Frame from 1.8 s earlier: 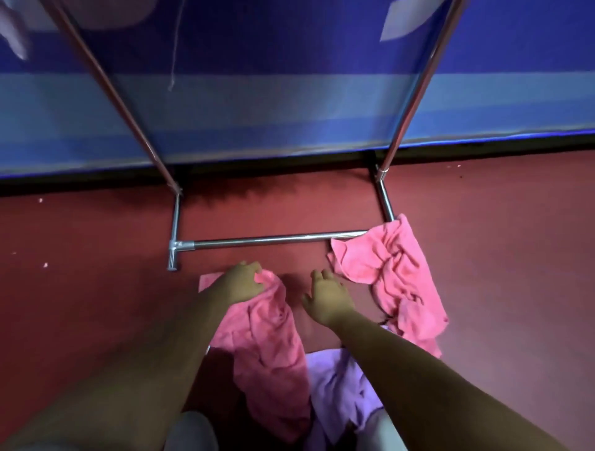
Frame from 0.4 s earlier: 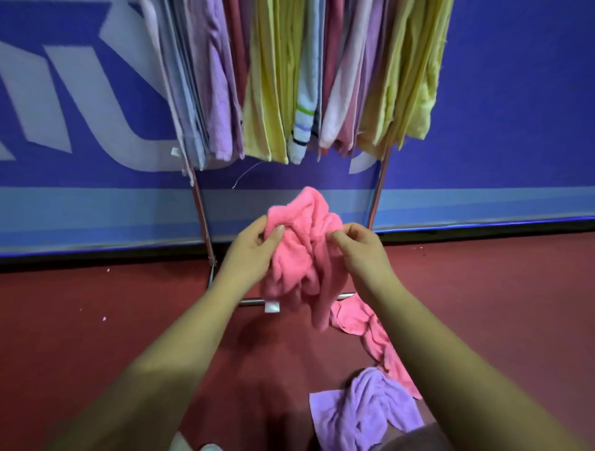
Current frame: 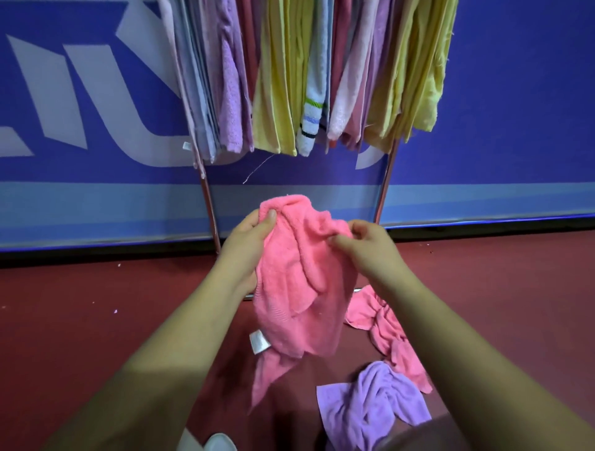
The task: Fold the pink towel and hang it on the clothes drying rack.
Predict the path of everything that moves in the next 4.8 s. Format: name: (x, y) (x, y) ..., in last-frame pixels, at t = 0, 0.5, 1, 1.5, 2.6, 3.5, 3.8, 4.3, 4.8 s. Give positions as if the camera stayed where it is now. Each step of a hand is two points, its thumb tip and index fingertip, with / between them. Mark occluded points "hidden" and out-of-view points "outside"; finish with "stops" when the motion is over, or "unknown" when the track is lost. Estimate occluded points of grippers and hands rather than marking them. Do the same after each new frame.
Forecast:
pink towel: (299, 284) (280, 242) (292, 267) (309, 318) (310, 310) (310, 322) (310, 332) (300, 337) (308, 327)
left hand: (278, 216)/(286, 210) (261, 207)/(266, 194) (269, 210)/(276, 200) (304, 243)/(308, 246) (257, 245)/(245, 258) (271, 248)/(281, 244) (288, 261)/(298, 265) (307, 260)/(304, 268) (294, 277)/(272, 271)
right hand: (330, 241)/(334, 243) (292, 276)/(294, 279) (320, 245)/(320, 250) (330, 228)/(325, 234) (356, 234)/(355, 223) (359, 224)/(358, 226) (346, 234)/(342, 225) (311, 253)/(310, 257) (345, 242)/(345, 248)

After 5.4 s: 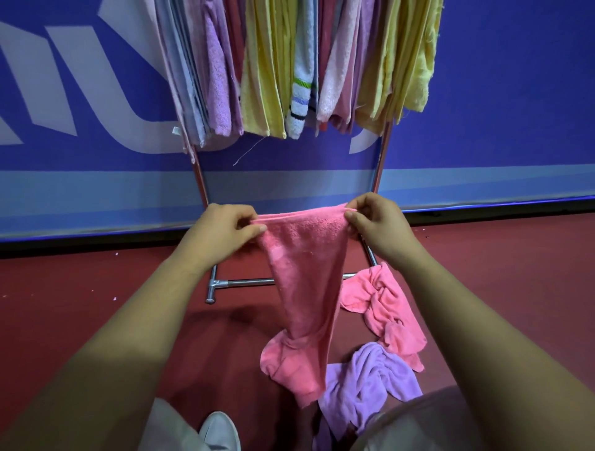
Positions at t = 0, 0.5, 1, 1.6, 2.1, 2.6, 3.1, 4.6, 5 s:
pink towel: (305, 293) (296, 287) (309, 237) (313, 206) (323, 220) (318, 234) (275, 228) (293, 251) (302, 235)
left hand: (264, 225)/(257, 228) (250, 180)/(244, 181) (240, 41)/(224, 56) outside (259, 13)/(280, 31) outside/(325, 4) outside (270, 59)/(248, 79) (283, 14)/(267, 17)
right hand: (348, 212)/(349, 214) (354, 176)/(362, 180) (405, 51)/(431, 47) outside outside outside outside (338, 69)/(357, 59) (353, 35)/outside

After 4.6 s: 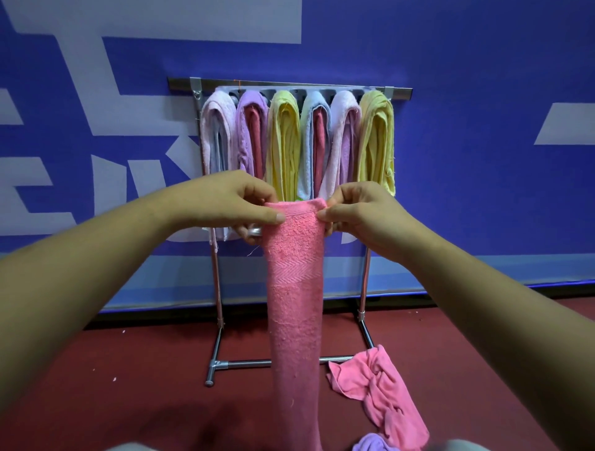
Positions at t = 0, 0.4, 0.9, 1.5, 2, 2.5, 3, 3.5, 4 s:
pink towel: (295, 321) (300, 311) (297, 290) (302, 297) (303, 304) (290, 266) (288, 280) (292, 225) (232, 167)
left hand: (286, 220)/(274, 228) (292, 199)/(284, 199) (300, 167)/(302, 161) (302, 172)/(303, 170) (298, 294)/(303, 282) (285, 269)/(291, 257) (302, 234)/(318, 223) (265, 224)/(261, 240) (218, 146)/(229, 157)
right hand: (320, 218)/(329, 217) (327, 203)/(325, 188) (320, 171)/(320, 173) (306, 187)/(305, 183) (306, 174)/(310, 175) (375, 181)/(384, 190) (299, 212)/(281, 226) (319, 191)/(322, 199) (247, 154)/(247, 154)

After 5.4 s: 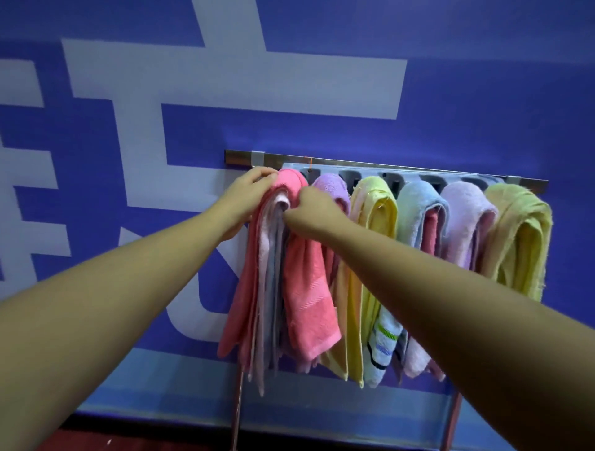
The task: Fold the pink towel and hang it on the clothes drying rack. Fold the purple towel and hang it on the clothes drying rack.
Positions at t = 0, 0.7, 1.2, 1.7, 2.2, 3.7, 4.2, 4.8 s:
pink towel: (296, 256) (292, 265) (303, 278) (318, 353) stops
left hand: (277, 176)/(283, 178) (297, 197)/(286, 174) (270, 304)/(257, 291) outside outside outside outside outside
right hand: (293, 210)/(297, 210) (289, 256)/(277, 244) (320, 335)/(327, 328) outside outside outside outside outside

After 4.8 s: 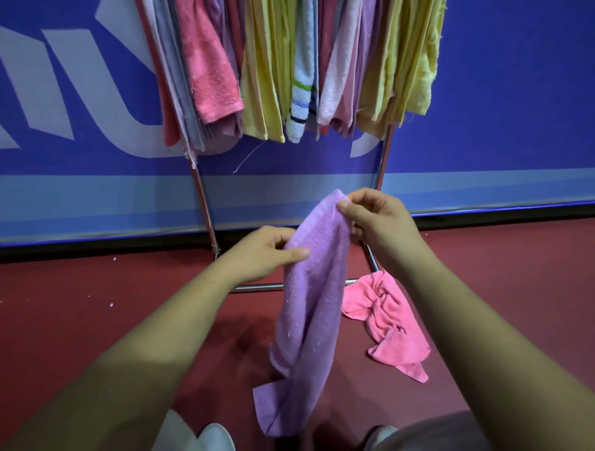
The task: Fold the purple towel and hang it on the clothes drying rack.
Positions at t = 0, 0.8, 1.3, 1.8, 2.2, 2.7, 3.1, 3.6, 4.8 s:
purple towel: (310, 312) (309, 295) (300, 308) (294, 313) (302, 299) (303, 276) hidden hidden hidden
left hand: (310, 253)/(308, 253) (260, 232)/(253, 240) (295, 239)/(302, 233) (290, 229)/(293, 229) (280, 276)/(259, 275) (258, 177)/(246, 188) outside outside outside/(226, 17)
right hand: (336, 203)/(340, 210) (379, 200)/(374, 203) (318, 226)/(313, 223) (305, 245)/(312, 252) (327, 212)/(330, 223) (352, 165)/(367, 172) outside outside outside

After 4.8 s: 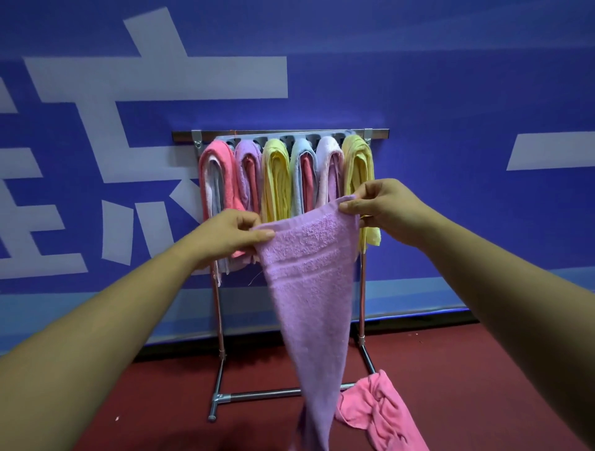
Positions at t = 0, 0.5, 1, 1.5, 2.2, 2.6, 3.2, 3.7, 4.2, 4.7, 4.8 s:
purple towel: (313, 307) (306, 298) (323, 306) (317, 311) (306, 313) (307, 315) (291, 309) (295, 307) (306, 283) (265, 281) (265, 282)
left hand: (273, 235)/(261, 243) (274, 205)/(268, 210) (289, 221)/(307, 216) (313, 203)/(322, 205) (310, 195)/(301, 203) (295, 208)/(278, 215) (293, 195)/(294, 195) (292, 220)/(296, 206) (302, 312)/(300, 303) (271, 234)/(279, 231) (276, 234)/(287, 228)
right hand: (341, 208)/(353, 207) (349, 194)/(356, 190) (354, 193)/(357, 193) (343, 191)/(343, 190) (317, 190)/(316, 198) (326, 201)/(331, 209) (320, 195)/(322, 187) (299, 196)/(301, 199) (313, 164)/(313, 166) (353, 284)/(355, 284) (324, 266)/(324, 268)

